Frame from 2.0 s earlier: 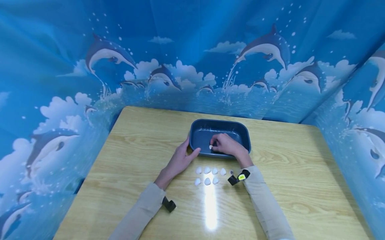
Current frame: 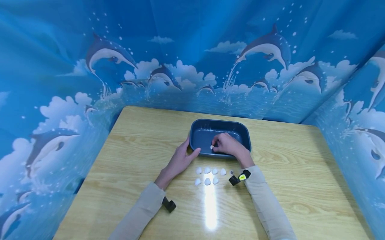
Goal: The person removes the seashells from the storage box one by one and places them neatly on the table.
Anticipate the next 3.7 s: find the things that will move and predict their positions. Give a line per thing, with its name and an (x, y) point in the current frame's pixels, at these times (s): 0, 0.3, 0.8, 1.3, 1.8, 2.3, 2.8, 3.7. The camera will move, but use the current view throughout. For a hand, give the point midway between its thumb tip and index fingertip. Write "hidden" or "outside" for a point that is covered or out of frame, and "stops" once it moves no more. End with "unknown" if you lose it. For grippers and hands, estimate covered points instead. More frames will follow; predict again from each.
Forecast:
small white seashell: (212, 147) (212, 147) (212, 147) (214, 147) (215, 147) (219, 147) (224, 149) (233, 169)
right hand: (211, 148) (212, 148) (211, 148) (212, 147) (214, 148) (219, 148) (224, 150) (233, 171)

